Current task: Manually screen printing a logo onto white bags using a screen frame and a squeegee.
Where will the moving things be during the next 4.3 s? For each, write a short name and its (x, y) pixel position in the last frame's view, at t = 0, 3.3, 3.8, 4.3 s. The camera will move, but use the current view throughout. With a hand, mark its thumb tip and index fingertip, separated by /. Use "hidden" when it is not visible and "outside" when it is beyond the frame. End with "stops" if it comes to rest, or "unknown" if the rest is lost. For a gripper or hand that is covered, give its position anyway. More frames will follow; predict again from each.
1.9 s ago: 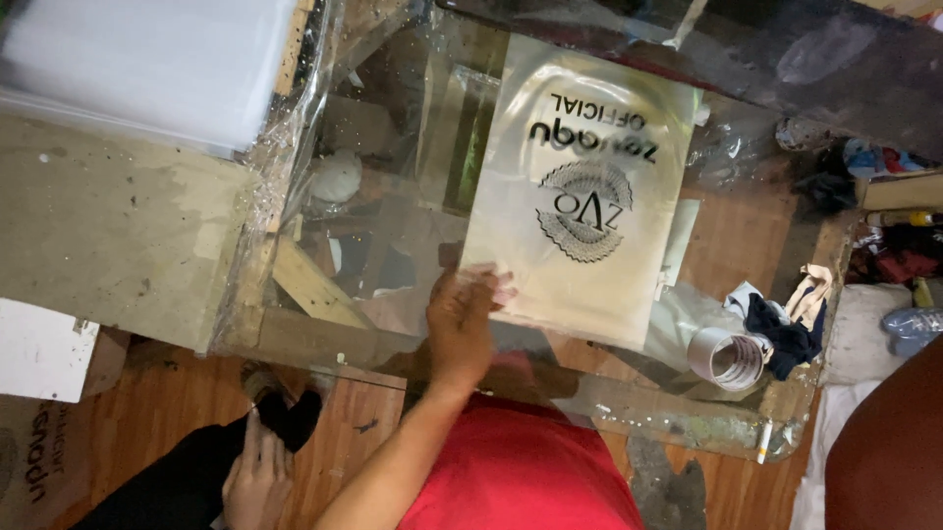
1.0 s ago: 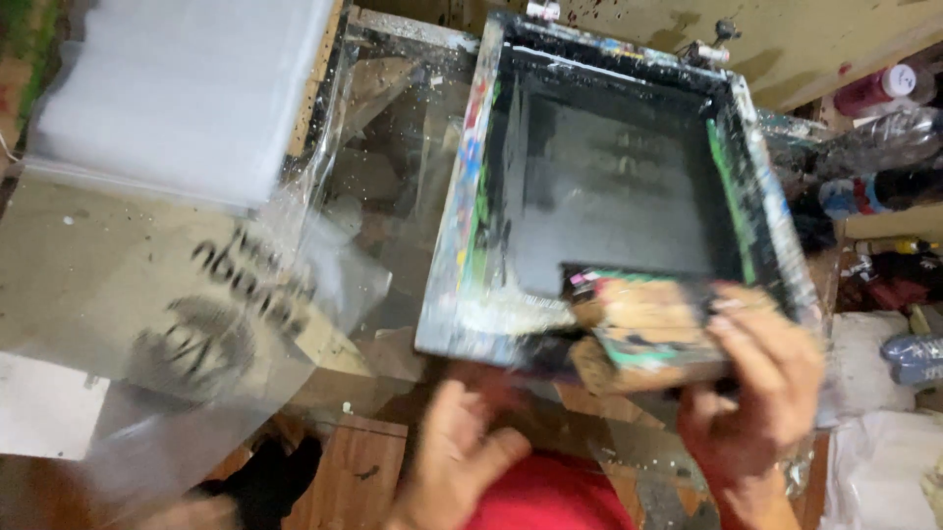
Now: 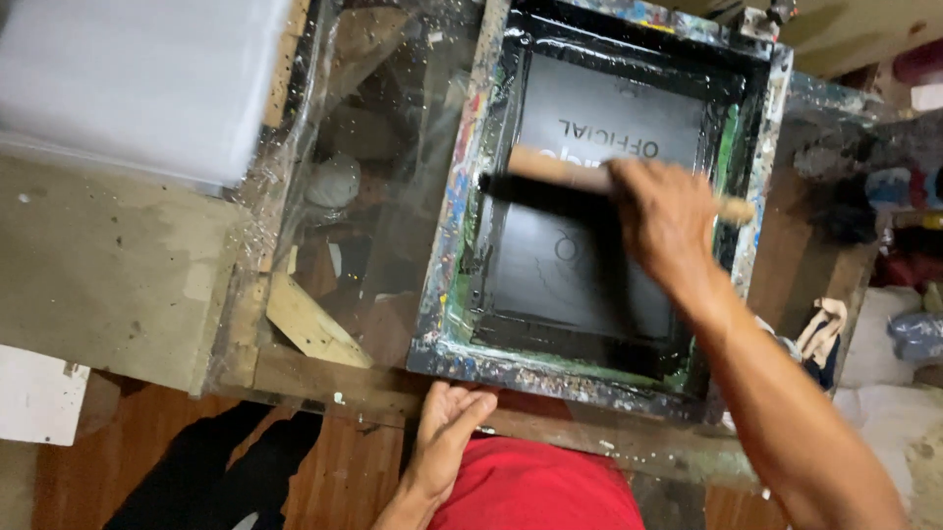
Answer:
paint-stained screen printing frame: (604, 203) hidden (649, 228) (599, 223)
wooden squeegee: (626, 185) hidden (778, 319) (606, 330)
translucent plastic logo bag: hidden (477, 269) (219, 265) (192, 392)
left hand: (486, 399)/(464, 399) (319, 330)/(311, 292) (281, 394)/(209, 356) (475, 383)/(453, 397)

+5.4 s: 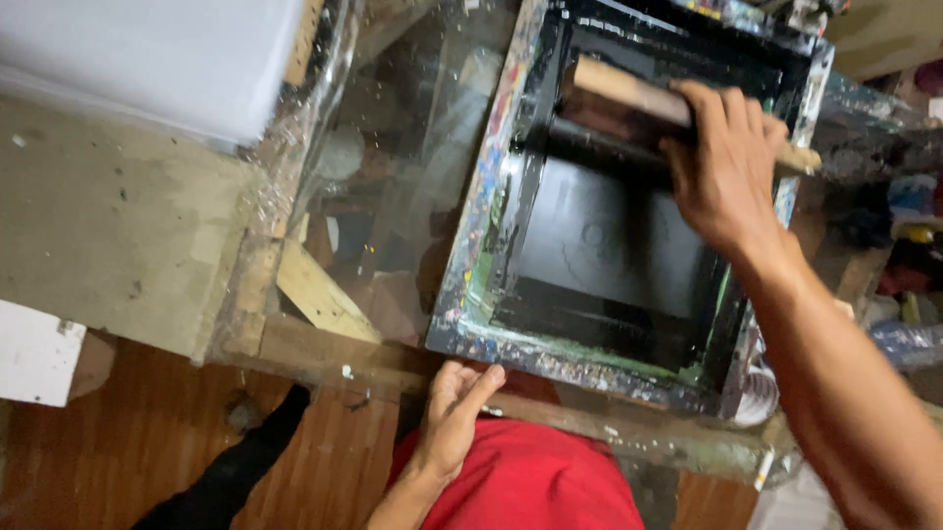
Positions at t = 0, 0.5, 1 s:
paint-stained screen printing frame: (626, 206) (661, 221) (805, 113)
wooden squeegee: (685, 118) (796, 347) hidden
left hand: (495, 370)/(478, 386) (525, 419)/(502, 386) (505, 342)/(453, 288)
right hand: (668, 146)/(677, 90) (841, 375)/(903, 349) outside

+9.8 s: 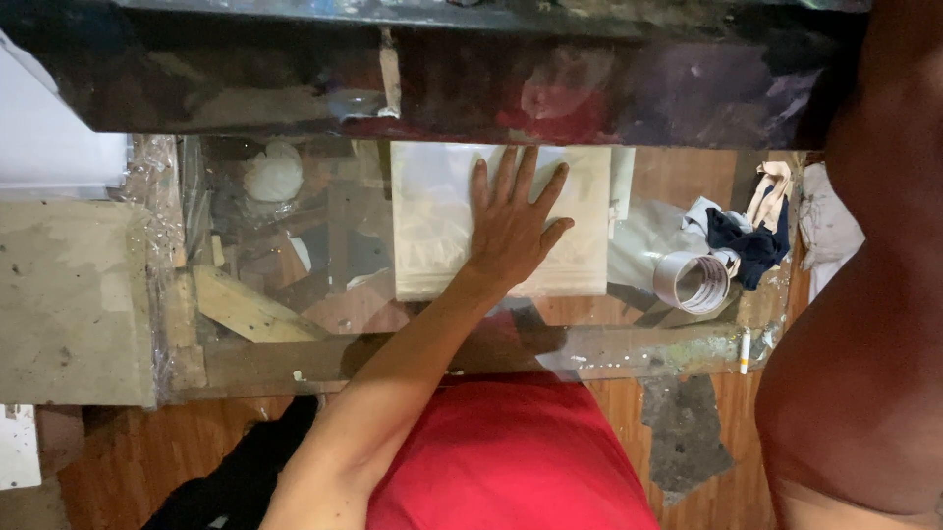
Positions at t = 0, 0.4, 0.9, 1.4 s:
paint-stained screen printing frame: (471, 66) (561, 81) (521, 126) (521, 126)
wooden squeegee: hidden (627, 137) (539, 249) (526, 142)
left hand: (571, 220)/(564, 167) (471, 338)/(434, 288) (426, 331)/(416, 351) (427, 329)/(430, 332)
right hand: (865, 46)/(875, 7) (712, 171)/(752, 94) (525, 266)/(514, 220) (511, 162)/(495, 111)

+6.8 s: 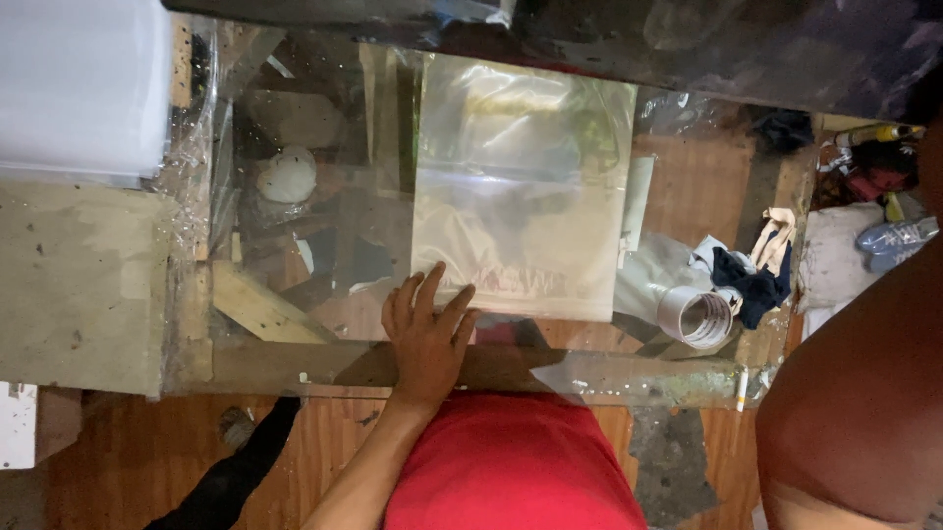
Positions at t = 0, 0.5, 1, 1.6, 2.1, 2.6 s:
paint-stained screen printing frame: hidden hidden (541, 82) (533, 148) (518, 150) (518, 150)
wooden squeegee: hidden hidden hidden (595, 136) (559, 73) (545, 266)
left hand: (475, 311)/(471, 291) (478, 314)/(472, 293) (489, 332)/(466, 300) (466, 387)/(443, 372) (463, 372)/(437, 374) (445, 337)/(435, 354)

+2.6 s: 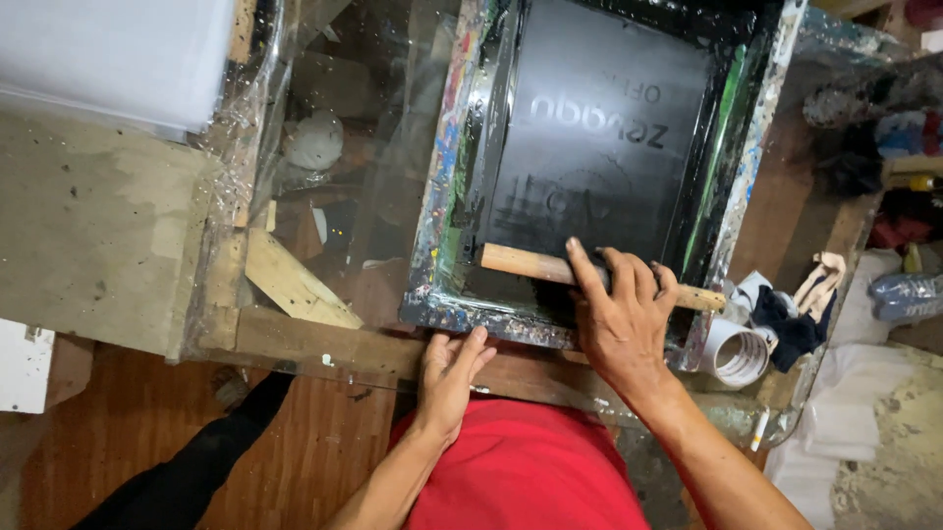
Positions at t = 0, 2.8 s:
paint-stained screen printing frame: (601, 152) (718, 105)
left hand: (480, 333)/(467, 348) (209, 347)/(139, 347)
right hand: (587, 285)/(580, 241) outside

